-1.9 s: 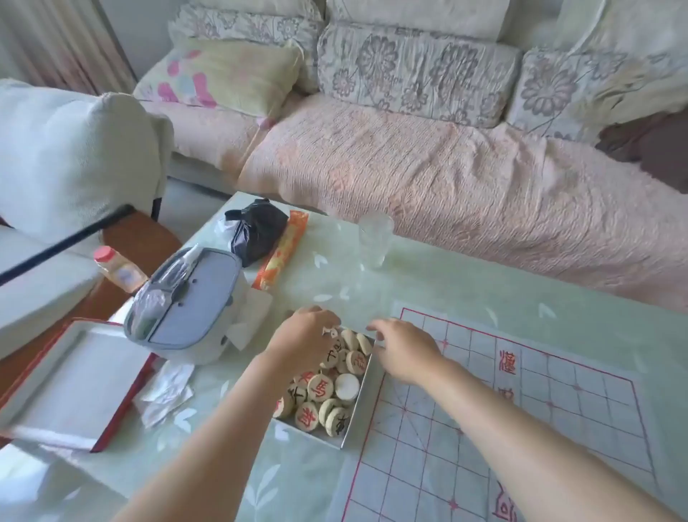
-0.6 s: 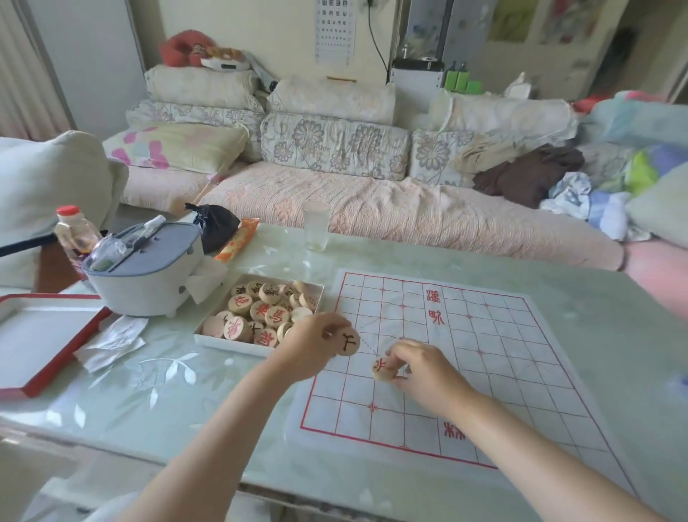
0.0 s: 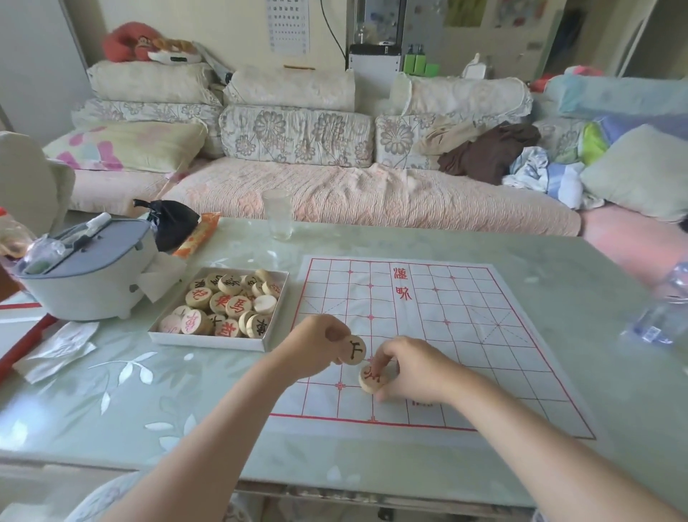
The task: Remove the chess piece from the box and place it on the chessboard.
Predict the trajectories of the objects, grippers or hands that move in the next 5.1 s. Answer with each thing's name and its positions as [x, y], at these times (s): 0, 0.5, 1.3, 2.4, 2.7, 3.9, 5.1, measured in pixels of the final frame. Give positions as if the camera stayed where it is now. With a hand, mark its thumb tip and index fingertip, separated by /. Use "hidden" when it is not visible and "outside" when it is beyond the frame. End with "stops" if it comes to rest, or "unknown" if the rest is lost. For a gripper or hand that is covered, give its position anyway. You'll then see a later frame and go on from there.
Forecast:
wooden chess piece, red soldier 兵: [371, 378] [372, 378] [372, 378] [372, 377] [372, 387] [374, 420] [374, 420]
wooden chess piece, black advisor 士: [353, 350] [397, 331] [545, 342] [537, 343] stops
wooden chess piece, red horse 馬: hidden hidden hidden [238, 306] [238, 306] [238, 306] [352, 341]
left hand: [346, 344]/[349, 339] [393, 321]/[388, 322] [502, 357]/[491, 332] [352, 390]/[359, 365] [348, 393]/[350, 362] [194, 310]/[200, 297] [299, 327]/[307, 323]
right hand: [373, 390]/[375, 373] [385, 345]/[396, 327] [532, 345]/[544, 342] [366, 380]/[360, 363] [366, 391]/[365, 367] [240, 303]/[243, 292] [353, 325]/[338, 330]

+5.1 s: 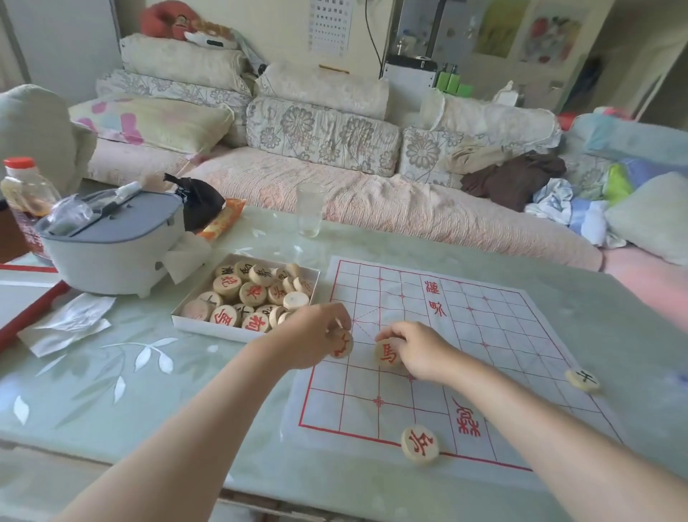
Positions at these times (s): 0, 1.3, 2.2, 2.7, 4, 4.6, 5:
wooden chess piece, red horse 馬: [388, 353] [309, 386] stops
wooden chess piece, red chariot 車: [341, 343] [319, 310] [345, 254] hidden [345, 260] stops
wooden chess piece, black general 将: hidden hidden hidden hidden [296, 303] [448, 322] [573, 341]
wooden chess piece, black horse 馬: hidden hidden hidden hidden [271, 300] [401, 328] [468, 352]
left hand: [340, 330]/[348, 327] [329, 317]/[323, 304] [267, 299]/[272, 285] [265, 298]/[272, 290] [258, 286]/[273, 279] [395, 320]/[415, 315] [466, 341]/[478, 335]
right hand: [394, 335]/[376, 339] [325, 337]/[318, 308] [336, 253]/[344, 251] [320, 259]/[313, 260] [285, 308]/[286, 291] [439, 320]/[446, 317] [572, 343]/[579, 342]

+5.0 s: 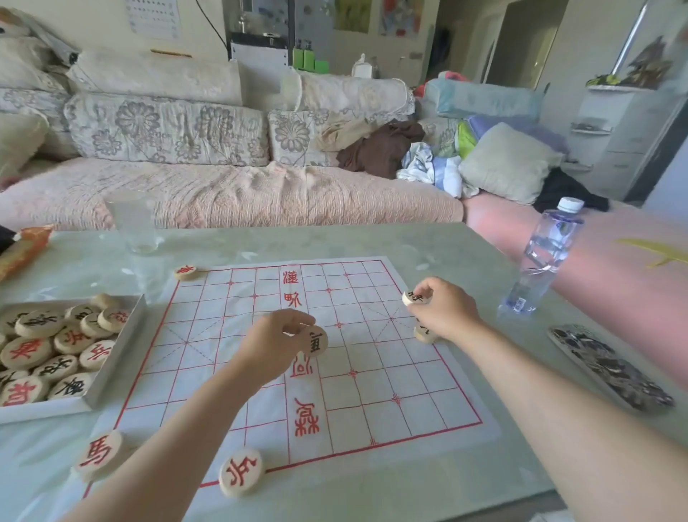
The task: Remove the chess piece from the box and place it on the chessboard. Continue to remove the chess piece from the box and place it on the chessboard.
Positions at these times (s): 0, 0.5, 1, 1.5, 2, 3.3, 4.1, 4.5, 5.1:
wooden chess piece, black general 将: [413, 298] [414, 303] [415, 308] stops
wooden chess piece, black horse 馬: [314, 341] [361, 325] [370, 296] [386, 267] stops
wooden chess piece, black elephant 象: hidden hidden hidden hidden hidden [35, 324] [42, 326] [52, 323] [200, 350]
left hand: [303, 332]/[314, 322] [351, 319]/[353, 311] [327, 304]/[333, 299] [322, 316]/[317, 302] [306, 313]/[304, 300] [8, 348]/[15, 312] outside outside [136, 330]/[152, 314]
right hand: [410, 302]/[416, 299] [404, 303]/[397, 298] [362, 297]/[373, 296] [382, 266]/[388, 267] [336, 263]/[332, 268] [80, 329]/[90, 320] [35, 343]/[43, 320] [49, 342]/[43, 315] [193, 362]/[191, 329]

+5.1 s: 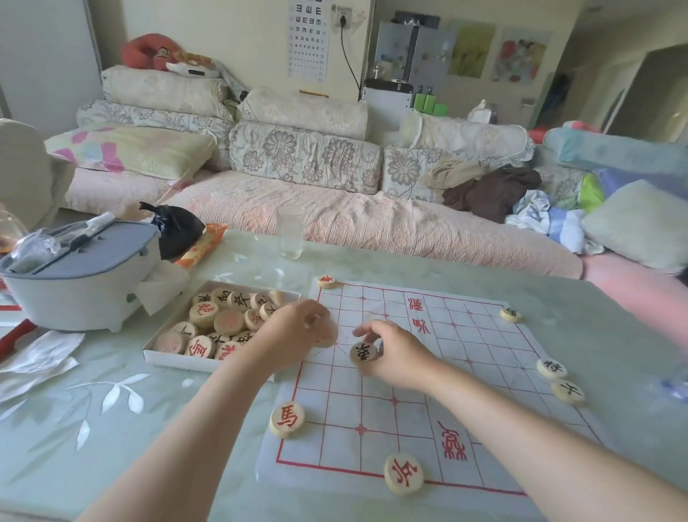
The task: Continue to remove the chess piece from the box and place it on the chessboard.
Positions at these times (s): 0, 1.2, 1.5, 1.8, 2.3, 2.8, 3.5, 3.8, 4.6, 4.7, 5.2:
wooden chess piece, black elephant 象: [363, 353] [385, 376] [391, 382] [400, 383] [564, 406] [573, 414] [585, 426] stops
wooden chess piece, red cannon 炮: [324, 332] [366, 427] [368, 426] [367, 426] [371, 424] [370, 424] [367, 430] stops
left hand: [317, 323]/[328, 313] [339, 405]/[350, 395] [376, 440]/[373, 410] [375, 443]/[377, 412] [382, 447]/[385, 414] [386, 441]/[386, 409] [242, 337]/[251, 326] [198, 343]/[218, 339] [201, 325]/[209, 313] [186, 320]/[194, 310] [174, 318]/[184, 316]
right hand: [356, 362]/[353, 333] [363, 440]/[361, 418] [386, 379]/[386, 374] [390, 388]/[394, 372] [557, 404]/[572, 415] [555, 398]/[556, 384] [296, 345]/[288, 339] [259, 349]/[240, 333] [217, 341]/[212, 306] [225, 333]/[216, 302] [212, 326]/[215, 310]

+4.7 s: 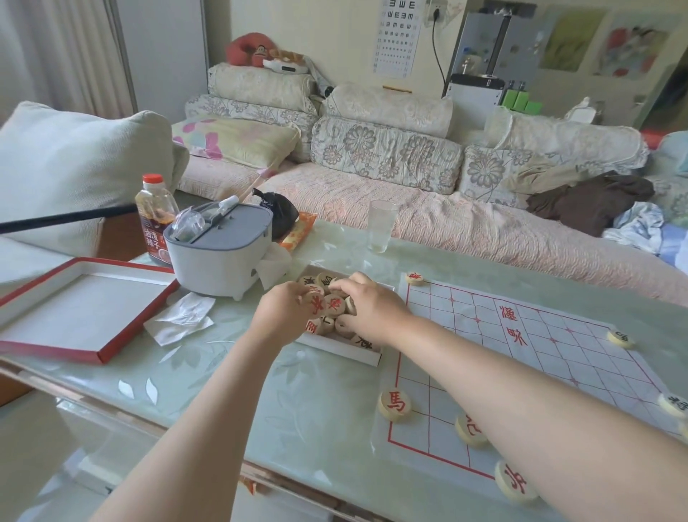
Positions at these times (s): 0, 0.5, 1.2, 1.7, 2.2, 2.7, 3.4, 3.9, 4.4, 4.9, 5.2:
wooden chess piece, red chariot 車: [333, 306] [328, 306] [400, 384] [395, 435] stops
wooden chess piece, red elephant 相: hidden hidden [374, 329] [390, 347] [401, 354] [403, 371] stops
wooden chess piece, red horse 馬: [313, 326] [313, 326] [313, 326] [313, 326] [313, 326] [313, 326] [313, 326] [308, 324] [374, 318] [442, 346] [434, 328]
wooden chess piece, red soldier 兵: hidden hidden hidden hidden hidden hidden hidden hidden [315, 296] [397, 321] [400, 310]
left hand: [306, 298]/[310, 290] [295, 296]/[300, 295] [366, 317]/[373, 309] [390, 335]/[396, 328] [404, 345]/[399, 345] [349, 339]/[355, 339] [300, 308]/[311, 299] [278, 312]/[292, 299] [319, 294]/[317, 289] [389, 311]/[405, 306] [389, 309]/[403, 293]
right hand: [337, 315]/[329, 285] [323, 307]/[324, 293] [405, 407]/[405, 381] [396, 458]/[408, 430] [406, 376]/[409, 354] [411, 382]/[408, 367] [347, 318]/[333, 312] [310, 316]/[314, 318] [380, 309]/[376, 299] [435, 348]/[436, 333] [425, 324]/[435, 316]

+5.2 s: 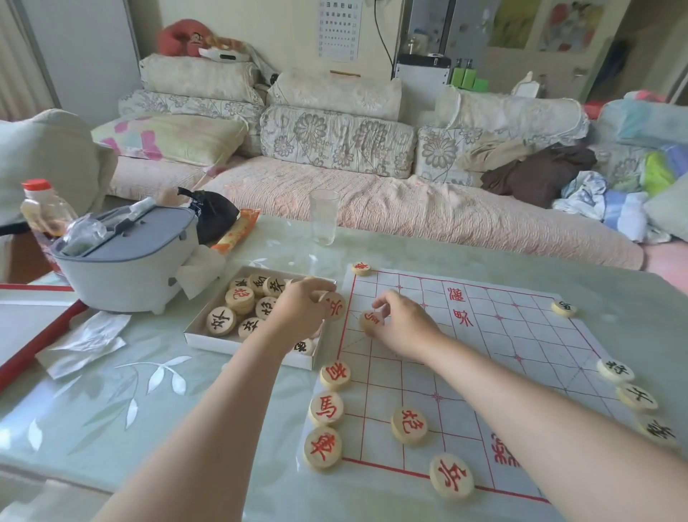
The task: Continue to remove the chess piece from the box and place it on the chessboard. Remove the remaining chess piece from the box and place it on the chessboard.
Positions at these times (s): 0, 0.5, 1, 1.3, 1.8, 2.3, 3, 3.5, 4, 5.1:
wooden chess piece, red horse 馬: [372, 321] [354, 275] [355, 276] [355, 277] [356, 279] [356, 279] [356, 279] [356, 279] [356, 279] hidden
wooden chess piece, red soldier 兵: [333, 306] [328, 291] [314, 283] [304, 280] [390, 284] [418, 278] hidden hidden hidden [415, 275]
wooden chess piece, red cannon 炮: [240, 298] [240, 298] [240, 298] [240, 298] [276, 287] [313, 276] [340, 274] [334, 269] [407, 271] [396, 283]
wooden chess piece, red soldier 兵: hidden hidden [309, 325] [309, 325] [309, 325] [309, 325] [309, 325] [309, 325] hidden [310, 281]
left hand: [320, 306]/[335, 287] [319, 284]/[323, 275] [306, 274]/[302, 267] [300, 273]/[293, 273] [243, 297]/[249, 284] [316, 284]/[317, 258] [346, 285]/[340, 258] [326, 294]/[320, 265] [309, 319]/[309, 318] [301, 273]/[299, 276]
right hand: [362, 317]/[374, 307] [350, 273]/[360, 274] [341, 278]/[332, 269] [292, 290]/[304, 278] [382, 283]/[392, 283] [414, 275]/[421, 275] [357, 254]/[356, 258] [326, 273]/[328, 266] [402, 274]/[408, 264] [305, 288]/[313, 279]

